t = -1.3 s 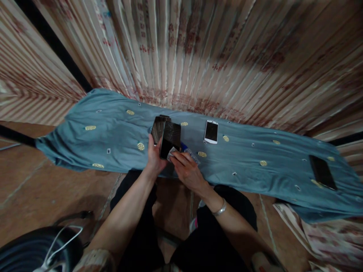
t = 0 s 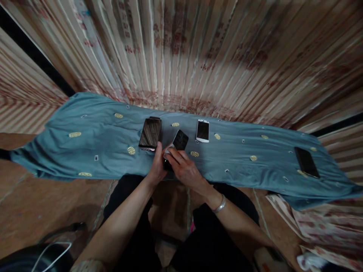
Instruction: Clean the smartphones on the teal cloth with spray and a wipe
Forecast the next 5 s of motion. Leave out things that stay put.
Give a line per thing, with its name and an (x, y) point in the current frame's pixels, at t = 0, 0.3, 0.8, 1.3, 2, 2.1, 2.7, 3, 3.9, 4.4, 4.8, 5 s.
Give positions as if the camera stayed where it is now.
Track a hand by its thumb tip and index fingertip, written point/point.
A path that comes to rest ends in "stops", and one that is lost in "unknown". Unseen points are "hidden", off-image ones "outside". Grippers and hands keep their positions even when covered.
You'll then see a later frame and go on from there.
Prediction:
small pale gray wipe: (167, 152) (176, 143) (180, 141) (185, 138) (188, 140) (189, 140) (185, 145) (190, 141) (180, 151) (181, 150) (178, 154) (181, 149)
left hand: (160, 145)/(177, 142) (168, 141)/(180, 142) (169, 143)/(183, 145) (167, 143)/(183, 146) (163, 140)/(179, 142) (161, 140)/(178, 140) (161, 141)/(176, 140) (165, 141)/(179, 140) (158, 138)/(171, 140) stops
right hand: (171, 161)/(163, 154) (179, 153)/(170, 146) (182, 150)/(174, 142) (188, 145)/(181, 136) (191, 143)/(184, 136) (192, 143)/(186, 136) (187, 146)/(181, 142) (192, 143)/(185, 138) (182, 153)/(175, 148) (183, 152)/(176, 146) (181, 156)/(173, 152) (184, 153)/(175, 148)

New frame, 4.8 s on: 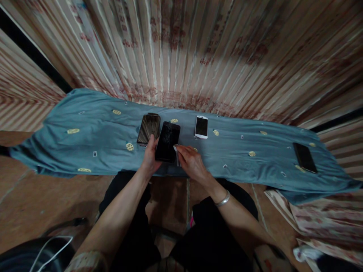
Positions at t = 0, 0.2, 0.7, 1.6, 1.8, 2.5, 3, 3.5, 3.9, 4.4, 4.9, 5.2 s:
black smartphone: (168, 142) (170, 143) (174, 146) (176, 145) (173, 143) (169, 141) (169, 140) (166, 140) (168, 141) (175, 145) (174, 146) (173, 149)
small pale gray wipe: (176, 150) (179, 145) (178, 144) (169, 144) (163, 148) (161, 157) (164, 154) (169, 153) (175, 151) (168, 146) (169, 137) (172, 134)
left hand: (154, 134)/(168, 134) (157, 134)/(170, 135) (162, 134)/(175, 135) (164, 136)/(176, 140) (156, 137)/(172, 137) (148, 135)/(169, 131) (146, 131)/(167, 130) (142, 131)/(165, 129) (147, 132)/(168, 130) (156, 137)/(174, 134) stops
right hand: (179, 152)/(171, 148) (182, 149)/(173, 144) (182, 149)/(172, 143) (173, 151)/(163, 145) (169, 156)/(158, 151) (167, 163)/(156, 164) (171, 161)/(160, 164) (175, 160)/(166, 164) (181, 155)/(170, 157) (175, 152)/(163, 146) (174, 148)/(164, 139) (174, 144)/(166, 135)

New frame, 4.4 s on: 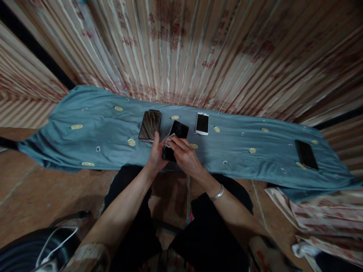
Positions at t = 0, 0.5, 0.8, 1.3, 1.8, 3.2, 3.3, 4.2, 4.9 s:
black smartphone: (175, 141) (175, 142) (174, 145) (174, 147) (175, 148) (173, 143) (171, 143) (165, 145) (159, 151)
small pale gray wipe: (168, 141) (170, 133) (172, 130) (176, 129) (181, 129) (187, 133) (187, 134) (178, 139) (171, 137)
left hand: (157, 133)/(174, 130) (158, 132)/(177, 130) (160, 132)/(175, 131) (166, 132)/(180, 132) (171, 137)/(183, 140) (158, 130)/(174, 130) (157, 130)/(174, 130) (150, 132)/(166, 131) (144, 139)/(161, 139)
right hand: (176, 148)/(164, 142) (175, 144)/(164, 135) (175, 140)/(167, 131) (179, 138)/(170, 129) (187, 135)/(178, 126) (190, 135)/(183, 127) (189, 135)/(182, 128) (183, 141)/(174, 138) (176, 142)/(166, 139)

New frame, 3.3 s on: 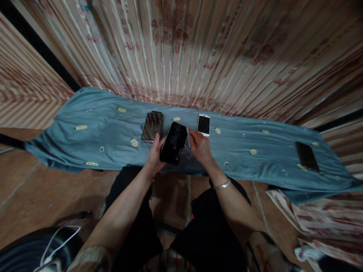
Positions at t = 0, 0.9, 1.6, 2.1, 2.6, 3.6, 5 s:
black smartphone: (174, 144) (167, 146) (161, 152) (161, 153) (168, 153) (163, 155) (166, 155)
small pale gray wipe: (188, 135) (180, 139) (173, 138) (163, 142) (166, 144) (154, 153) (177, 141)
left hand: (160, 131)/(176, 131) (153, 133)/(169, 132) (147, 140)/(164, 140) (147, 146)/(161, 142) (153, 144)/(169, 140) (150, 144)/(164, 143) (152, 142)/(168, 140)
right hand: (190, 136)/(184, 130) (185, 142)/(176, 139) (178, 143)/(169, 139) (169, 150)/(160, 143) (172, 153)/(162, 144) (165, 163)/(152, 154) (180, 145)/(173, 134)

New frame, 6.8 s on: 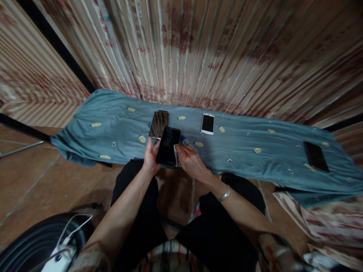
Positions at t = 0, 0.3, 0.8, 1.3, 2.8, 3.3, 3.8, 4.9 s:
black smartphone: (168, 147) (169, 146) (168, 144) (176, 146) (178, 143) stops
small pale gray wipe: (176, 153) (178, 152) (176, 158) (183, 158) (179, 159) (173, 159) (177, 157) (173, 160)
left hand: (151, 137)/(168, 136) (152, 136)/(169, 136) (150, 136)/(168, 134) (159, 137)/(176, 135) (160, 134)/(181, 132) (163, 137)/(180, 132) (168, 137)/(183, 136) (165, 135)/(181, 132)
right hand: (179, 154)/(172, 147) (181, 152)/(174, 146) (179, 157)/(171, 150) (185, 158)/(180, 149) (182, 160)/(176, 156) (175, 162)/(169, 156) (180, 156)/(173, 150) (175, 161)/(168, 158)

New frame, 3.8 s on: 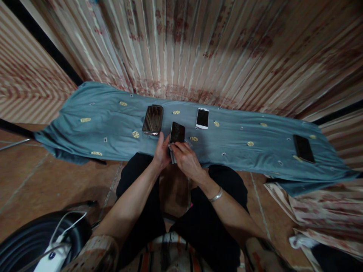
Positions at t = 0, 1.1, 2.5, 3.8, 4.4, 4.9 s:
black smartphone: (177, 139) (175, 138) (176, 139) (178, 141) (179, 145) (178, 147)
small pale gray wipe: (172, 152) (168, 155) (170, 151) (172, 144) (178, 136) (183, 133)
left hand: (162, 132)/(177, 130) (158, 130)/(176, 127) (158, 130)/(176, 129) (163, 131)/(179, 133) (168, 132)/(184, 134) (171, 133)/(185, 134)
right hand: (175, 151)/(167, 145) (169, 156)/(163, 153) (171, 151)/(165, 146) (174, 146)/(169, 142) (180, 138)/(176, 133) (186, 134)/(181, 126)

